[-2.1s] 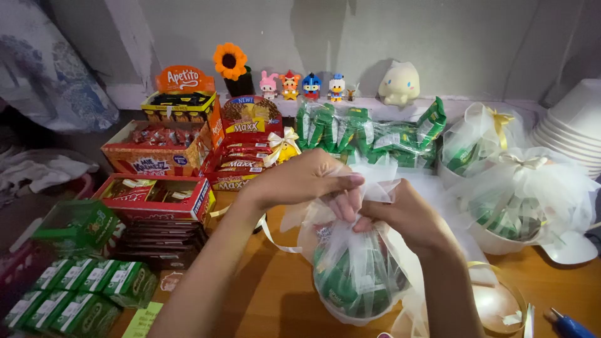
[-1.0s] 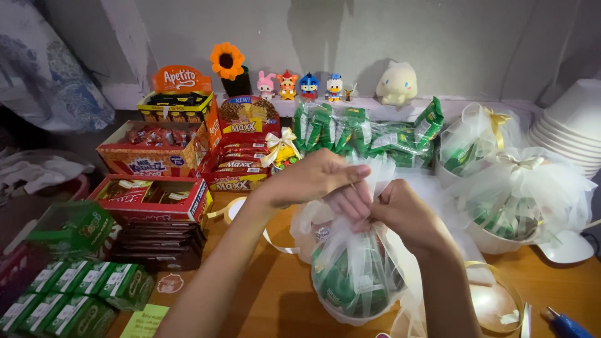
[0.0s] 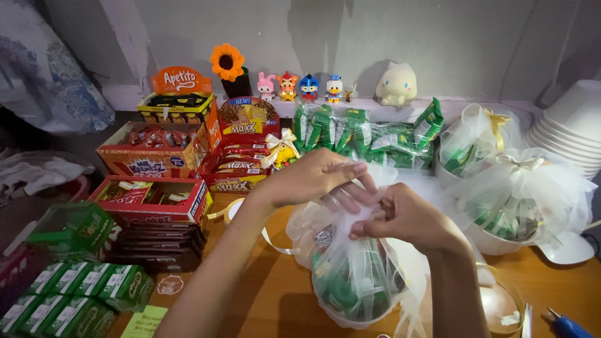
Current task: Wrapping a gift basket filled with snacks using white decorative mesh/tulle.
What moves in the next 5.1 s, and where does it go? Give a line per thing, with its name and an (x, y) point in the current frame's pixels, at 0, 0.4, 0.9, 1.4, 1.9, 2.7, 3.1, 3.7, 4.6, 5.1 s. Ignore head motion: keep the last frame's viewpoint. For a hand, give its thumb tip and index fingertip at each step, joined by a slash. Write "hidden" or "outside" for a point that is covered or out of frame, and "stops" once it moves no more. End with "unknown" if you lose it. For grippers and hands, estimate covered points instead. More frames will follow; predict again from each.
left hand: (365, 165)/(370, 191) (372, 175)/(379, 187) (343, 157)/(340, 145) (311, 184)/(323, 188) (343, 182)/(343, 211) (360, 177)/(372, 179) (359, 180)/(373, 183) (333, 139)/(329, 153) (352, 127)/(356, 146) (394, 105)/(399, 107)
right hand: (357, 233)/(361, 231) (351, 218)/(352, 218) (353, 213)/(352, 209) (351, 212)/(352, 211) (357, 213)/(352, 204) (360, 232)/(349, 198) (355, 223)/(346, 204) (354, 220)/(350, 215) (354, 221)/(350, 214) (355, 235)/(348, 226)

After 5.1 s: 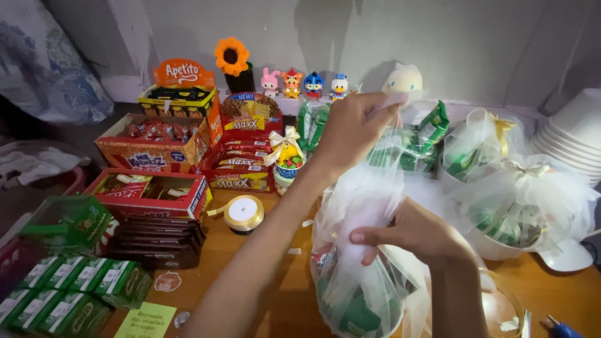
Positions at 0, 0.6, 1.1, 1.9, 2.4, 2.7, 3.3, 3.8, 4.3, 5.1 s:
white tulle wrap: (361, 223) (359, 233) stops
left hand: (400, 107)/(403, 109) (327, 232)/(342, 217) (316, 211)/(319, 203) (375, 209)/(376, 195) (376, 208)/(378, 192) (355, 225)/(354, 194) (342, 176)/(342, 181) (336, 181)/(329, 187) (378, 212)/(365, 204) (401, 192)/(390, 187)
right hand: (355, 237)/(349, 228) (361, 229)/(349, 220) (365, 226)/(357, 218) (362, 230)/(354, 210) (358, 227)/(351, 202) (362, 218)/(352, 203) (361, 227)/(352, 212) (362, 225)/(352, 211) (367, 221)/(361, 207) (358, 223)/(353, 209)

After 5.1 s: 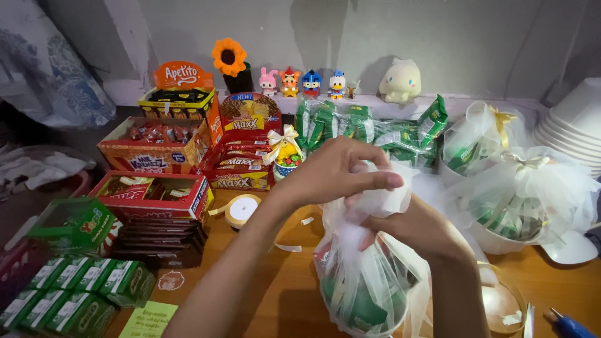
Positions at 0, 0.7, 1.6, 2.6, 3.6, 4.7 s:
white tulle wrap: (361, 230) (362, 230) (364, 231) (381, 238) (382, 229) (376, 219)
white bowl filled with snacks: (364, 291) (364, 289) (365, 292) (373, 300) (375, 295) (370, 288)
left hand: (397, 185)/(387, 181) (413, 203)/(403, 191) (413, 177)/(397, 168) (361, 254)/(385, 194) (351, 186)/(358, 172) (339, 154)/(342, 153)
right hand: (356, 218)/(351, 204) (362, 217)/(358, 190) (357, 227)/(356, 219) (399, 225)/(386, 225) (400, 218)/(390, 214) (374, 205)/(378, 208)

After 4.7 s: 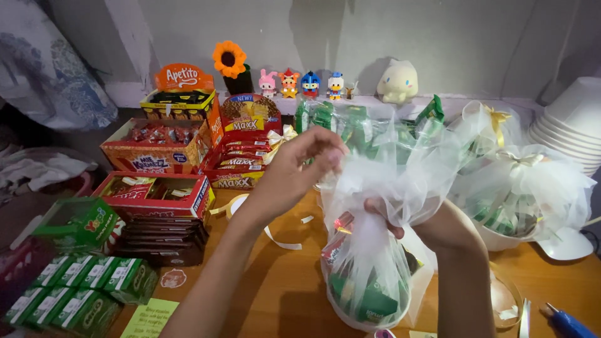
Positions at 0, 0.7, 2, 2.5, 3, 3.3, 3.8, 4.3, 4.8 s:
left hand: (338, 155)/(340, 154) (373, 163)/(374, 162) (356, 194)/(372, 158) (347, 178)/(353, 164) (365, 159)/(380, 141) (343, 151)/(353, 131) (334, 189)/(343, 190) (361, 199)/(362, 195) (377, 217)/(361, 177)
right hand: (372, 204)/(377, 208) (374, 196)/(372, 192) (403, 202)/(392, 200) (403, 194)/(388, 186) (373, 195)/(354, 174) (379, 195)/(371, 183) (372, 190)/(373, 191) (370, 195)/(368, 191) (381, 190)/(376, 180)

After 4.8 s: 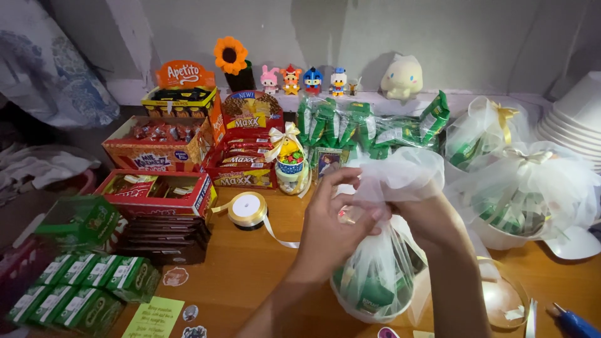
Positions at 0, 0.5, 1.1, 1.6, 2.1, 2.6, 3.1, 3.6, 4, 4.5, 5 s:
left hand: (378, 214)/(361, 174) (361, 192)/(368, 179) (363, 247)/(339, 167) (335, 189)/(342, 190) (353, 196)/(361, 193) (374, 221)/(365, 190) (369, 209)/(345, 187) (372, 209)/(356, 198) (379, 209)/(380, 199) (374, 210)/(361, 207) (362, 205)/(368, 199)
right hand: (382, 187)/(377, 177) (380, 182)/(374, 176) (373, 190)/(374, 182) (366, 181)/(374, 182) (368, 185)/(367, 186) (370, 185)/(367, 182) (373, 182)/(363, 178) (381, 184)/(371, 179) (389, 185)/(378, 172) (382, 187)/(373, 168) (368, 192)/(366, 185)

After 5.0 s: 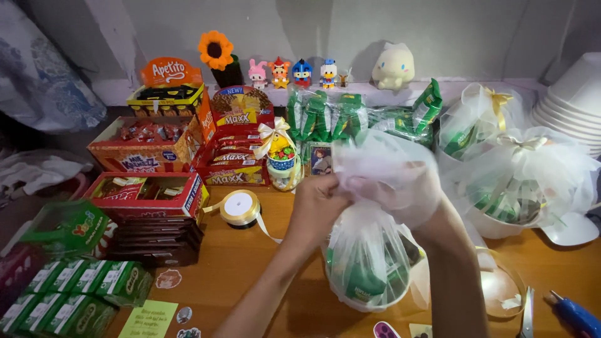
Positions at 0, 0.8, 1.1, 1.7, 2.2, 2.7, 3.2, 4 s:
white tulle wrap: (371, 207) (318, 201) (316, 197) (321, 197) (322, 188) stops
white bowl filled with snacks: (368, 265) (330, 257) (328, 253) (331, 249) (329, 245) (327, 245) (328, 242) (325, 238)
black and orange Apetito snack packet: hidden (352, 192) (357, 191) (361, 187) stops
left hand: (353, 198)/(359, 191) (309, 177)/(311, 164) (309, 179)/(311, 163) (318, 179)/(322, 169) (319, 166)/(323, 153) (318, 161)/(321, 153) (321, 157)/(326, 155) (325, 150)/(330, 147)
right hand: (357, 185)/(355, 177) (362, 205)/(351, 185) (368, 198)/(362, 193) (364, 164)/(350, 167) (350, 163)/(349, 161) (355, 148)/(352, 127) (350, 135)/(346, 136) (344, 185)/(359, 172)

